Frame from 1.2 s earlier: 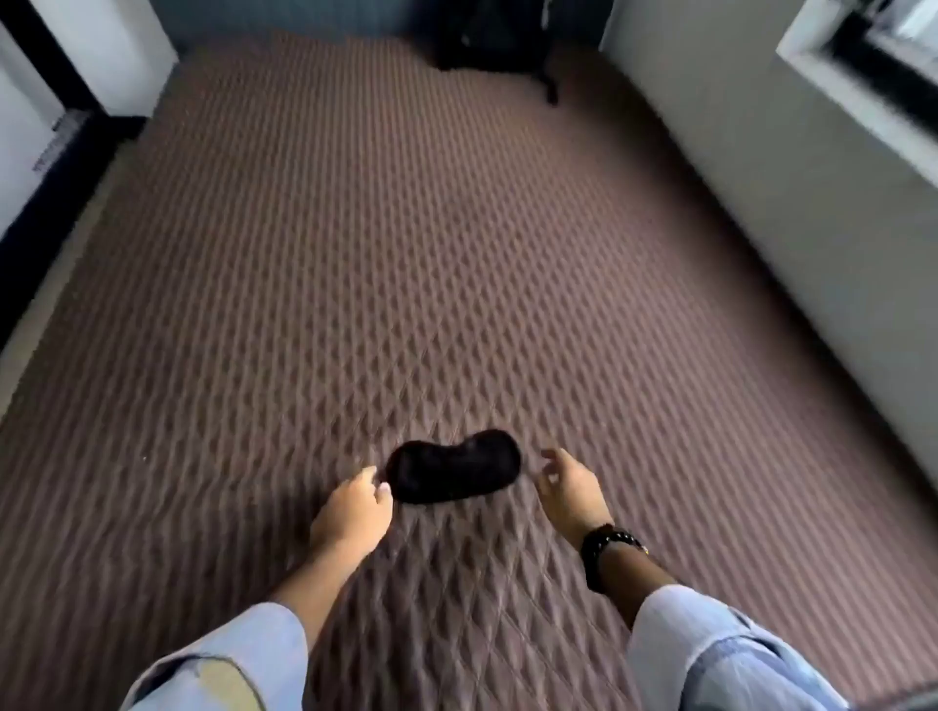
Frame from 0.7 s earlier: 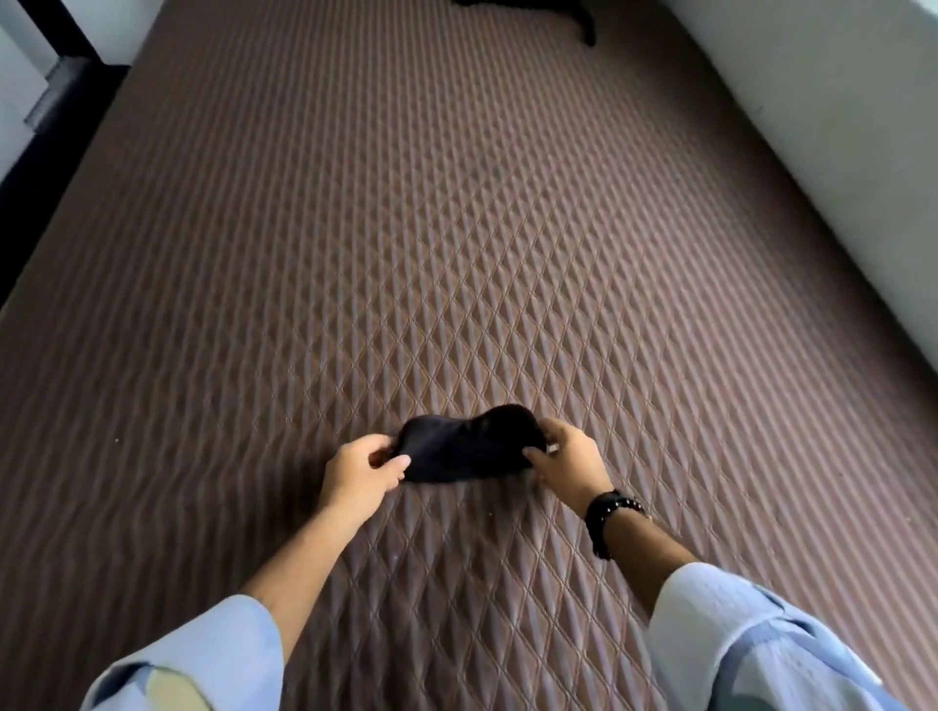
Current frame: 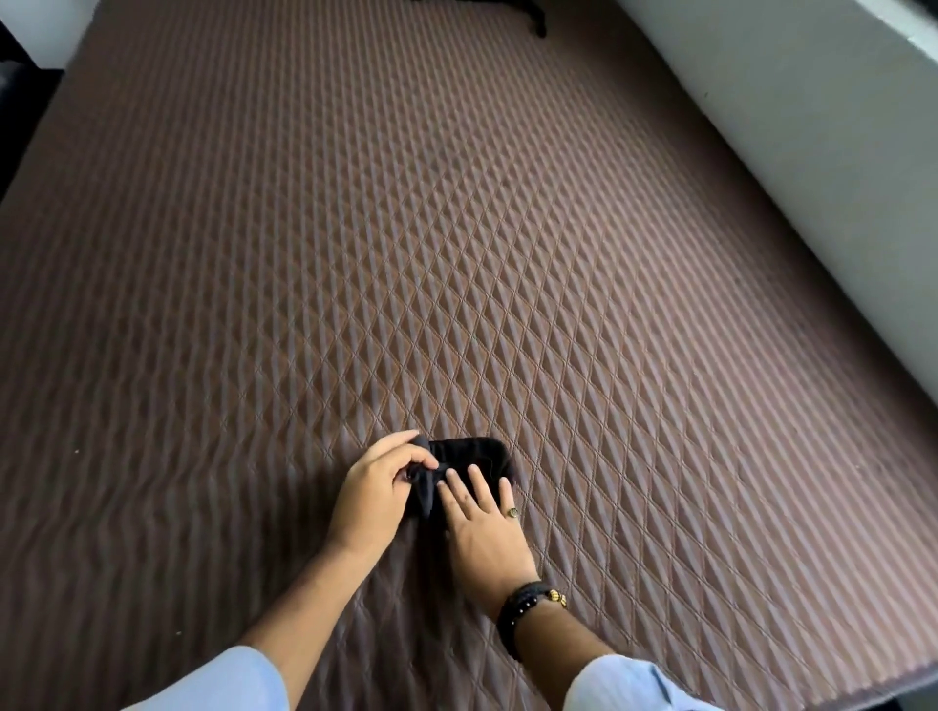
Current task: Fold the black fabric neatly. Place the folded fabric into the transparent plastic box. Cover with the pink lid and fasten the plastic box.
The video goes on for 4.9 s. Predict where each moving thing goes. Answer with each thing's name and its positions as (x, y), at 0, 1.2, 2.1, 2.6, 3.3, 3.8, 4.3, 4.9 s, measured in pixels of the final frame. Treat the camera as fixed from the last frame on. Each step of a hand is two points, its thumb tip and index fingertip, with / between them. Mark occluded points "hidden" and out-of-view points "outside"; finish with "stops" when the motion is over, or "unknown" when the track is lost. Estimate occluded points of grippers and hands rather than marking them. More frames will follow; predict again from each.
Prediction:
black fabric: (459, 466) (571, 527) hidden hidden hidden hidden hidden hidden
left hand: (393, 480)/(428, 467) (559, 520)/(558, 506) unknown
right hand: (456, 533)/(448, 484) (600, 538)/(591, 535) unknown

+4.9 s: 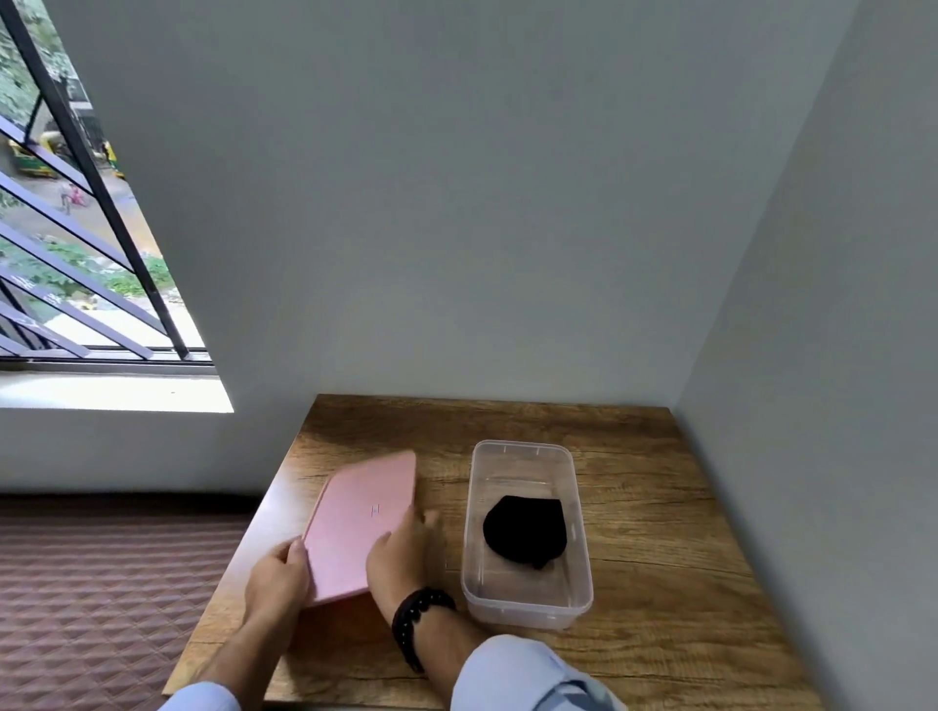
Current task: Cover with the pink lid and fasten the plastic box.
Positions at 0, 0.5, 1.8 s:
pink plastic lid: (359, 525) (530, 517) (523, 524)
left hand: (297, 544)/(308, 548) (475, 510)/(479, 510) (474, 474)/(470, 439)
right hand: (393, 530)/(407, 509) (586, 522)/(589, 520) (566, 457)/(554, 452)

